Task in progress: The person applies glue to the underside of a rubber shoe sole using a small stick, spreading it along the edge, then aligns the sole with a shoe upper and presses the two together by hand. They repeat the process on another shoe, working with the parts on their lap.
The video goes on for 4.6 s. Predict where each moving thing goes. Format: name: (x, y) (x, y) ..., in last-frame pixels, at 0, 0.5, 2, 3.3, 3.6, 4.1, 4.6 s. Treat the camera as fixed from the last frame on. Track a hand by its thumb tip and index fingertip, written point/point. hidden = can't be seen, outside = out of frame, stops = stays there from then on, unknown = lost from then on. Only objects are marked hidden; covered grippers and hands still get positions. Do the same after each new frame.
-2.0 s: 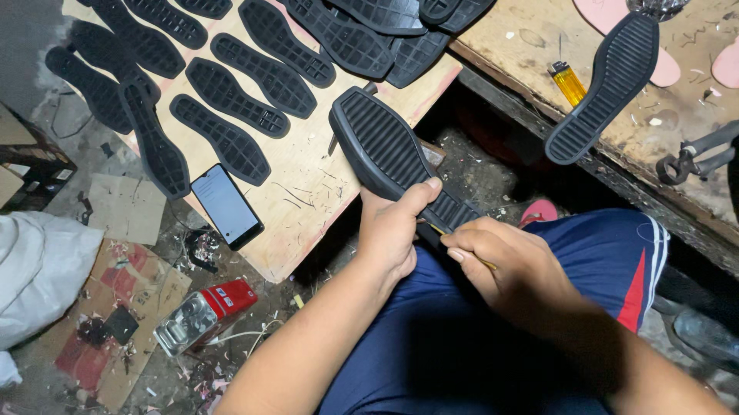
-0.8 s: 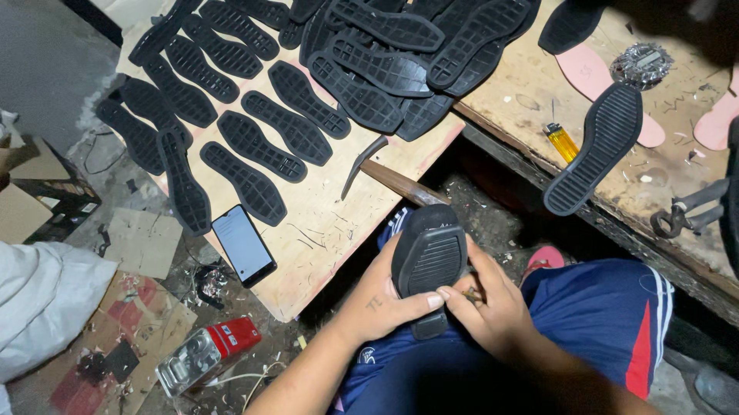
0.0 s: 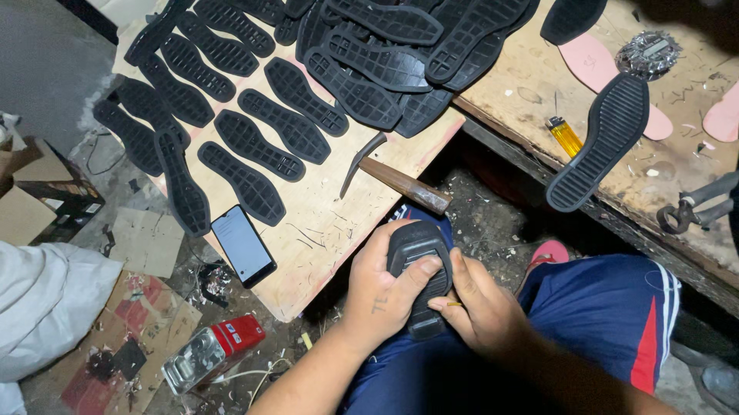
black ribbed rubber sole: (423, 277) (445, 289) (453, 293) (427, 300) (405, 292) (375, 287) (358, 284)
black shoe upper with pink insole: (418, 233) (443, 258) (452, 265) (422, 254) (421, 268) (400, 274) (393, 278)
thin yellow glue stick: (455, 304) hidden (490, 293) (452, 280) (430, 290) (405, 297) (395, 301)
left hand: (433, 262)/(422, 231) (464, 288)/(453, 252) (473, 297)/(460, 256) (433, 280)/(421, 247) (400, 271)/(388, 240) (350, 256)/(347, 236) (320, 249)/(326, 236)
right hand: (436, 310)/(454, 249) (532, 308)/(516, 280) (517, 342)/(513, 321) (474, 345)/(465, 317) (444, 344)/(440, 321) (419, 349)/(413, 325) (412, 355)/(404, 329)

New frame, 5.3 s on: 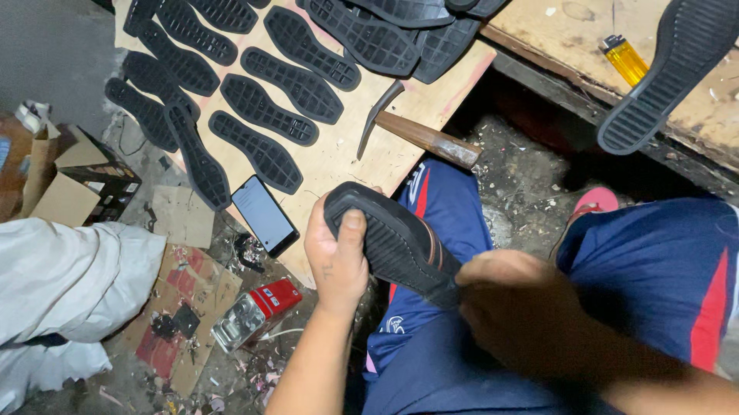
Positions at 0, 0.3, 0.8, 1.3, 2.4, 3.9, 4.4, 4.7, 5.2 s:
black ribbed rubber sole: (395, 250) (477, 253) (559, 220) (550, 220) (570, 228) (569, 224) (553, 265) (543, 267) (551, 266)
black shoe upper with pink insole: (425, 240) (486, 192) (544, 259) (538, 245) (561, 255) (561, 253) (562, 243) (549, 243) (559, 243)
thin yellow glue stick: (502, 245) (545, 234) (662, 207) (644, 234) (638, 245) (664, 282) (670, 286) (672, 287) (611, 278)
left hand: (360, 210)/(360, 192) (500, 238)/(470, 159) (519, 292)/(497, 201) (488, 253)/(511, 200) (571, 232)/(577, 199) (588, 239)/(567, 200) (580, 293)/(564, 235) (575, 283)/(535, 214) (578, 278)/(541, 219)
right hand: (458, 300)/(460, 293) (514, 265)/(525, 184) (602, 208)/(638, 193) (602, 229)/(631, 227) (602, 243)/(648, 240) (641, 277)/(646, 278) (623, 281)/(640, 251) (620, 284)/(639, 254) (635, 294)/(621, 279)

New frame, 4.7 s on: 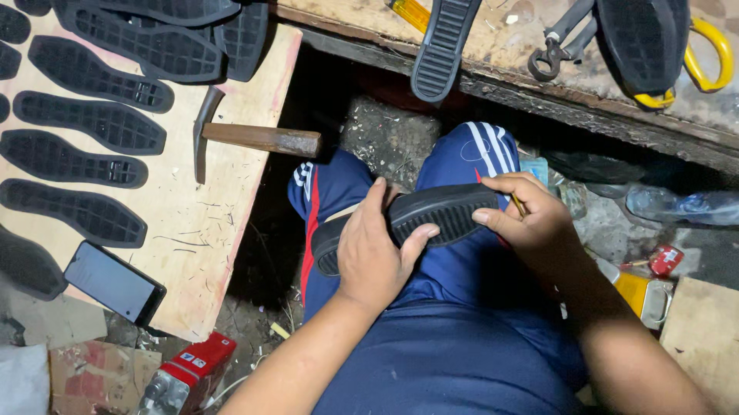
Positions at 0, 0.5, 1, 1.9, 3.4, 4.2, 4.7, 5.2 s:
black shoe upper with pink insole: (409, 203) (411, 200) (409, 202) (408, 201) (426, 199) (421, 202) (429, 207) (432, 208)
thin yellow glue stick: (518, 205) (463, 216) (426, 229) (416, 231) (514, 214) (458, 232) (465, 218) (487, 217)
left hand: (437, 232)/(379, 180) (439, 227)/(388, 182) (430, 232)/(389, 186) (426, 235)/(391, 187) (443, 231)/(419, 189) (456, 234)/(416, 187) (460, 235)/(429, 198) (460, 237)/(427, 198)
right hand: (481, 218)/(487, 185) (483, 224)/(472, 214) (427, 238)/(420, 227) (429, 245)/(421, 235) (481, 226)/(494, 191) (455, 240)/(449, 224) (487, 242)/(479, 228) (509, 238)/(501, 228)

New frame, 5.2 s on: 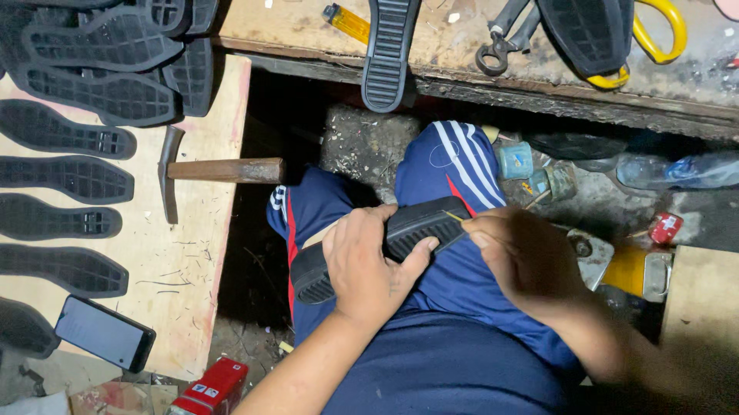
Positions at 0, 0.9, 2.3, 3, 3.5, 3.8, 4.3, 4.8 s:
black ribbed rubber sole: (395, 244) (404, 241) (382, 266) (380, 263) (377, 260) (391, 263) (395, 189) (376, 190)
black shoe upper with pink insole: (400, 218) (410, 221) (387, 242) (384, 240) (378, 239) (385, 229) (400, 215) (382, 217)
thin yellow glue stick: (458, 219) hidden (439, 248) (438, 248) (475, 213) (493, 195) (519, 170) (490, 170)
left hand: (432, 243)/(393, 209) (433, 254)/(407, 216) (425, 268)/(404, 240) (420, 265)/(399, 237) (413, 269)/(393, 237) (405, 262)/(374, 205) (343, 240)/(312, 181) (327, 228)/(302, 185)
right hand: (482, 238)/(474, 228) (479, 237)/(481, 214) (463, 280)/(457, 264) (457, 286)/(454, 269) (474, 265)/(467, 251) (436, 247)/(433, 209) (476, 179)/(472, 183) (456, 178)/(463, 186)

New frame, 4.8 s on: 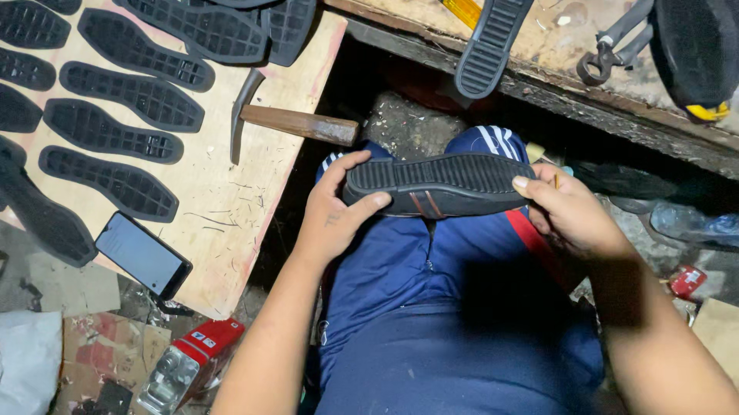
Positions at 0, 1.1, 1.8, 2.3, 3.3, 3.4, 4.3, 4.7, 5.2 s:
black ribbed rubber sole: (439, 176) (446, 183) (442, 179) (438, 179) (400, 233) (409, 232) (435, 224) stops
black shoe upper with pink insole: (439, 204) (447, 210) (445, 205) (439, 207) (401, 201) (410, 202) (435, 200) stops
thin yellow glue stick: (555, 181) (562, 182) (560, 182) hidden hidden hidden hidden (449, 226) (388, 223)
left hand: (386, 202)/(370, 156) (381, 222)/(361, 169) (372, 209)/(360, 169) (364, 191)/(360, 175) (326, 244)/(321, 214) (334, 248)/(326, 218) (366, 252)/(353, 207) stops
right hand: (519, 182)/(522, 191) (525, 187)/(524, 166) (524, 183)/(514, 166) (517, 185)/(509, 166) (471, 255)/(476, 199) (486, 245)/(488, 198) (532, 221)/(531, 183) (485, 241)/(472, 230) (412, 242)/(403, 228)

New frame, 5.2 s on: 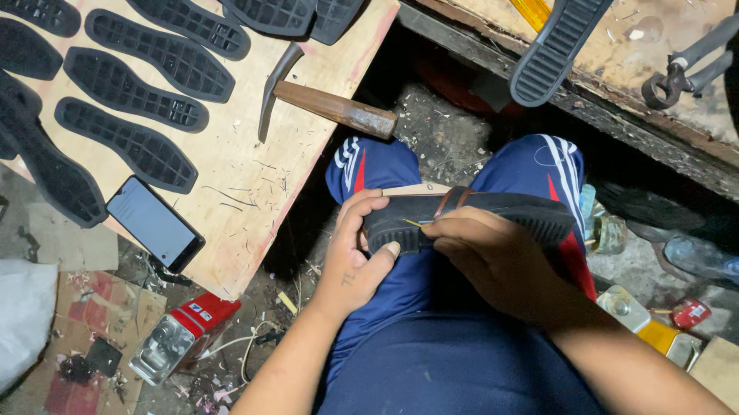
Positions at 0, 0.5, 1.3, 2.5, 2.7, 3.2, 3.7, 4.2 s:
black ribbed rubber sole: (462, 234) (458, 233) (463, 232) (488, 299) (487, 299) (534, 271) (714, 107) (712, 89)
black shoe upper with pink insole: (464, 203) (466, 204) (465, 206) (465, 210) (464, 205) (458, 207) (464, 219) (477, 209)
thin yellow glue stick: (418, 225) (446, 223) (465, 227) hidden hidden hidden outside hidden
left hand: (392, 251)/(384, 204) (394, 251)/(384, 204) (391, 249)/(382, 203) (390, 217)/(381, 180) (389, 209)/(379, 172) (385, 218)/(379, 184) (397, 238)/(384, 194) (425, 225)/(434, 173)
right hand: (442, 248)/(433, 233) (465, 246)/(462, 233) (486, 250)/(483, 238) (557, 364)/(546, 326) (557, 358)/(541, 312) (643, 332)/(638, 301) outside outside

